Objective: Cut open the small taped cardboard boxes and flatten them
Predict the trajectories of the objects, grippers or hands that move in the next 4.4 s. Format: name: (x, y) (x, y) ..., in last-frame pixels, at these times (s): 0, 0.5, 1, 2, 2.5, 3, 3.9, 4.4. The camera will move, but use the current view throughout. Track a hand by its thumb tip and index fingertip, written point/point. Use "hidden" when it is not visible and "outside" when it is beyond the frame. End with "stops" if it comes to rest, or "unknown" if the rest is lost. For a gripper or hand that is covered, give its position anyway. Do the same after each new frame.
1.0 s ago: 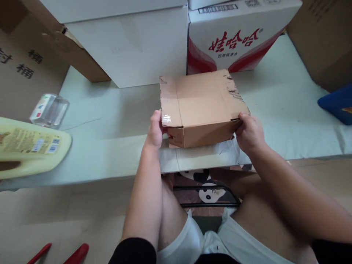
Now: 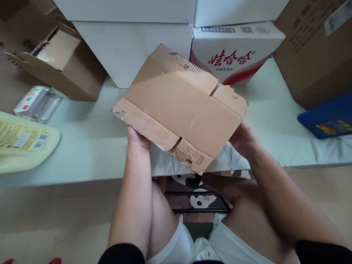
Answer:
small taped cardboard box: (181, 109) (246, 75) (328, 31) hidden hidden hidden hidden hidden
small taped cardboard box: (65, 66) (65, 66) (65, 66) (45, 78) (103, 134) (163, 136) (165, 131) (189, 121)
left hand: (131, 106)/(144, 108) (153, 112)/(160, 113) (149, 112)/(155, 115) (79, 133)/(81, 135) (44, 148)/(46, 147) (92, 122)/(119, 124) (122, 119)/(128, 112) (147, 113)/(162, 124)

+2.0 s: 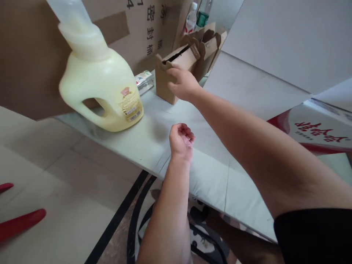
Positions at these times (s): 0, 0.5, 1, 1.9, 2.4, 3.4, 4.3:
small taped cardboard box: (175, 72) (210, 141) (286, 181) (256, 166) (279, 168) (285, 187) (264, 175)
white utility knife: (306, 185) (306, 185) (306, 185) (306, 185) (306, 185) (306, 185) (297, 191)
left hand: (181, 125)/(183, 129) (168, 129)/(167, 127) (248, 140)/(237, 144) (225, 135)/(230, 132) (241, 140)/(236, 152) (270, 168)/(257, 158) (261, 164)/(250, 154)
right hand: (171, 87)/(165, 78) (257, 174)/(259, 176) (318, 220)/(337, 218) (302, 192)/(280, 181) (316, 201)/(303, 177) (318, 215)/(296, 193) (294, 201)/(292, 190)

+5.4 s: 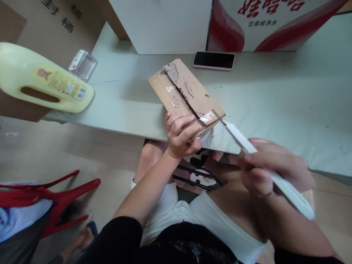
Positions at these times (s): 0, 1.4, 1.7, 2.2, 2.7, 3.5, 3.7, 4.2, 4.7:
small taped cardboard box: (186, 99) (187, 99) (187, 99) (188, 99) (188, 98) (159, 93) (162, 90) (173, 90) (168, 97)
white utility knife: hidden (247, 168) (257, 167) (267, 168) (239, 110) (224, 105) (225, 113) stops
left hand: (197, 138)/(200, 129) (197, 139)/(195, 129) (197, 138)/(197, 128) (197, 138)/(196, 128) (199, 135)/(196, 128) (136, 124)/(127, 115) (138, 122)/(128, 109) (159, 122)/(146, 109) (153, 129)/(136, 109)

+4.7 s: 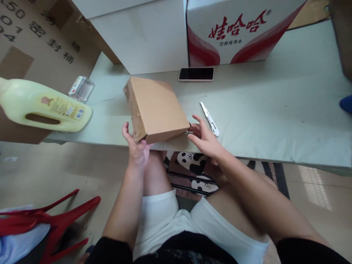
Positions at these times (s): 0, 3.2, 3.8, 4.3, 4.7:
small taped cardboard box: (157, 110) (166, 124) (185, 98) (244, 41) outside
left hand: (145, 140)/(129, 124) (117, 126)/(132, 124) (152, 91)/(158, 91) (134, 90)/(145, 92) (128, 89)/(137, 92)
right hand: (188, 134)/(191, 114) (206, 120)/(205, 125) (205, 115)/(210, 120) unknown

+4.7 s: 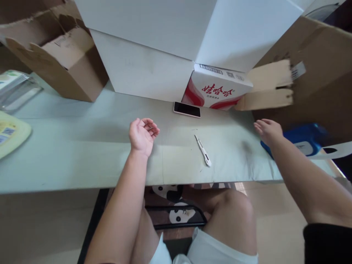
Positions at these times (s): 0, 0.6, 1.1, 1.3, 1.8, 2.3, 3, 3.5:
small taped cardboard box: (67, 65) (67, 65) (72, 78) (88, 104) (166, 146) (173, 151) (187, 143) (169, 145)
left hand: (137, 118)/(148, 123) (60, 134)/(74, 134) (52, 140)/(60, 141) (32, 150)/(38, 148) (105, 125)/(128, 128) (145, 123)/(153, 122) (170, 135)/(167, 150) unknown
right hand: (254, 122)/(259, 122) (118, 110)/(109, 97) (71, 91)/(64, 90) (99, 118)/(95, 124) (184, 160)/(177, 153) (207, 153)/(202, 142) (206, 156)/(207, 138) (202, 161)/(191, 142)

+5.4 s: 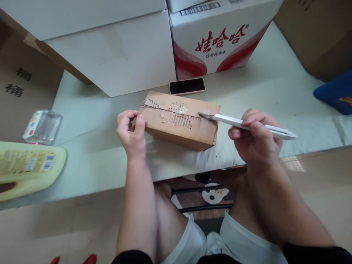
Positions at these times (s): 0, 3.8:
white utility knife: (247, 126) (211, 131)
left hand: (141, 115)/(138, 116) (114, 123)/(121, 121)

